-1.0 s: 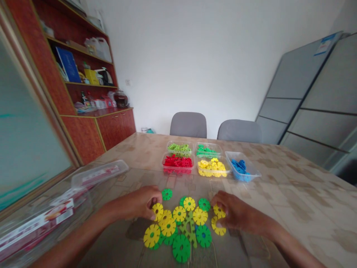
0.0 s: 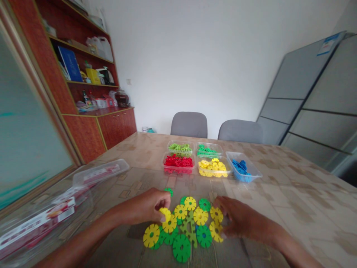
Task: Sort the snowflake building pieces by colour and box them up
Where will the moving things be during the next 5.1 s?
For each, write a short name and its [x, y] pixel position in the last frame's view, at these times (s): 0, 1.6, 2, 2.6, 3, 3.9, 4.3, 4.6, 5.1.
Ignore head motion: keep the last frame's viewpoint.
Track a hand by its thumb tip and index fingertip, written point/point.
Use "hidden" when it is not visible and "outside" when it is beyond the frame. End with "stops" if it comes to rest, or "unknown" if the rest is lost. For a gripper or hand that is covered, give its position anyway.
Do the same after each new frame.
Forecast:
yellow snowflake disc: [216, 214] hidden [221, 229] [205, 210] [207, 214] [202, 208] [216, 183] hidden hidden
yellow snowflake disc: [217, 232] hidden [222, 237] [204, 211] [206, 215] [200, 210] [215, 194] hidden hidden
yellow snowflake disc: [164, 215] [170, 212] [171, 207] [179, 202] [175, 204] [189, 214] [205, 186] hidden hidden
yellow snowflake disc: [165, 217] [171, 214] [171, 209] [180, 205] [177, 206] [189, 215] [205, 187] hidden hidden
yellow snowflake disc: [170, 224] [171, 220] [171, 213] [180, 208] [179, 209] [189, 216] [205, 188] hidden hidden
yellow snowflake disc: [151, 235] [167, 221] [169, 214] [178, 209] [174, 211] [189, 217] [206, 188] hidden hidden
left hand: [161, 221]/[162, 212] [167, 226]/[170, 211] [170, 219]/[172, 211] [178, 214]/[184, 207] [171, 214]/[181, 203] [188, 224]/[184, 212] [185, 206]/[186, 197] [182, 203]/[184, 197] [177, 205]/[184, 199]

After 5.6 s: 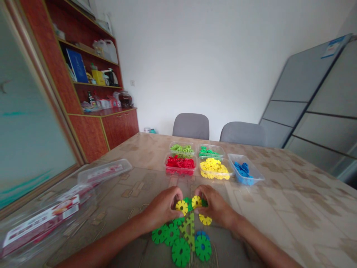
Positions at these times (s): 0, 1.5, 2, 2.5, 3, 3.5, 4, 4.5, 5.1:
yellow snowflake disc: [181, 207] [174, 253] [181, 205] [188, 220] [227, 163] hidden hidden hidden hidden
yellow snowflake disc: [196, 202] [208, 219] [203, 199] [195, 212] [228, 162] hidden hidden hidden hidden
yellow snowflake disc: [205, 218] [210, 223] [202, 208] [193, 222] [226, 164] hidden hidden hidden hidden
green snowflake disc: [170, 193] [170, 193] [170, 193] [170, 193] [170, 193] [170, 193] [164, 195] [159, 202] [153, 217]
green snowflake disc: [205, 204] [205, 204] [205, 204] [205, 204] [205, 204] [205, 204] [207, 206] [200, 244] [197, 240]
left hand: [180, 214]/[181, 204] [170, 261]/[188, 246] [179, 205]/[178, 203] [185, 223]/[184, 214] [175, 191]/[175, 190] [167, 193]/[171, 184] [168, 202]/[170, 195] [158, 208]/[165, 200] [147, 228]/[158, 214]
right hand: [197, 209]/[197, 202] [210, 227]/[205, 217] [200, 206]/[202, 204] [190, 221]/[192, 215] [228, 163]/[229, 160] [216, 189]/[214, 187] [211, 212]/[211, 204] [210, 262]/[197, 242] [204, 249]/[200, 238]

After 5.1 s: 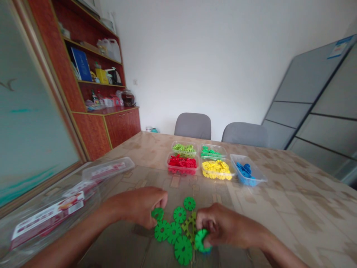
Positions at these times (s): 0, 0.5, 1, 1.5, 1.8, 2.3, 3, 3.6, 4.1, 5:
green snowflake disc: [158, 214] [163, 230] [162, 225] [168, 221] [168, 221] [170, 217] [181, 206] [180, 205] [185, 195] hidden
green snowflake disc: [201, 239] [197, 200] [191, 210] [191, 207] [189, 202] [191, 209] [190, 197] [190, 195] [195, 189] hidden
green snowflake disc: [202, 242] [198, 202] [191, 212] [191, 209] [189, 203] [191, 210] [190, 198] [190, 196] [195, 190] hidden
green snowflake disc: [189, 204] [189, 204] [186, 210] [185, 211] [186, 211] [187, 214] [188, 199] [189, 197] [194, 192] hidden
green snowflake disc: [162, 231] [165, 232] [161, 232] [164, 227] [164, 224] [169, 220] [180, 207] [181, 207] [185, 199] hidden
left hand: [150, 226]/[161, 212] [157, 251]/[168, 225] [158, 234]/[166, 226] [160, 225]/[167, 222] [163, 221]/[167, 219] [163, 218]/[168, 217] [178, 205]/[176, 202] [176, 186]/[175, 187] [173, 186]/[172, 187] [171, 190]/[173, 193]
right hand: [207, 248]/[202, 237] [197, 203]/[198, 201] [194, 214]/[192, 205] [193, 219]/[192, 210] [190, 207]/[188, 207] [189, 222]/[188, 209] [181, 205]/[183, 199] [183, 204]/[183, 199] [188, 194]/[188, 191] [216, 145]/[215, 144]

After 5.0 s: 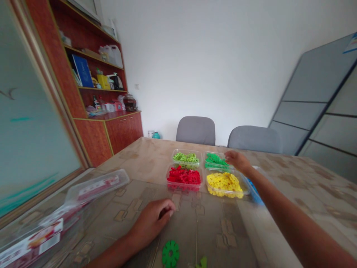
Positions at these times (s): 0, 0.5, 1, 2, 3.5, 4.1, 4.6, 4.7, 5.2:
green snowflake disc: [171, 254] [171, 254] [169, 258] outside [192, 249] [200, 193] [187, 157] stops
green snowflake disc: outside outside outside outside [193, 253] [200, 195] [187, 158] stops
green snowflake disc: outside outside outside outside [195, 250] [201, 194] [188, 157] stops
lime green triangle piece: [202, 263] [202, 263] [197, 267] [206, 245] stops
left hand: [171, 212]/[173, 216] outside/[176, 257] outside/[171, 251] outside [188, 257]/[185, 253] [186, 223]/[185, 223] [178, 236]/[184, 234] stops
right hand: [223, 153]/[222, 153] [212, 266]/[204, 260] outside/[200, 266] outside [197, 265]/[202, 248] [199, 191]/[203, 192] [193, 157]/[192, 157] [196, 164]/[195, 166] [187, 158]/[184, 156]

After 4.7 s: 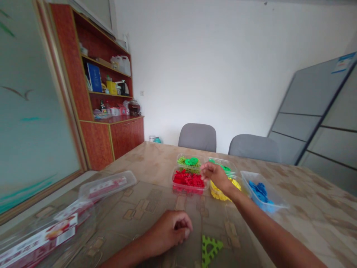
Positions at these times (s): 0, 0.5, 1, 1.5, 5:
left hand: [184, 236]/[190, 236] [185, 236]/[190, 238] [186, 237]/[191, 238] [185, 237]/[191, 238] [194, 159]/[193, 155]
right hand: [200, 168]/[199, 171] [191, 163]/[188, 161] [189, 166]/[187, 161] [189, 162]/[188, 158] unknown

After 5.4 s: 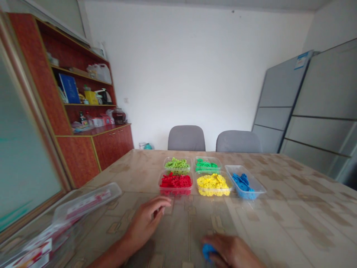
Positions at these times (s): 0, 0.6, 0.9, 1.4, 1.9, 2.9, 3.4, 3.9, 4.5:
left hand: [164, 206]/[172, 207] [165, 216]/[177, 217] [165, 214]/[176, 215] [173, 164]/[173, 160] [175, 166]/[175, 164] [179, 162]/[179, 158] [180, 161]/[180, 158] [183, 163]/[184, 159] [186, 165]/[187, 162]

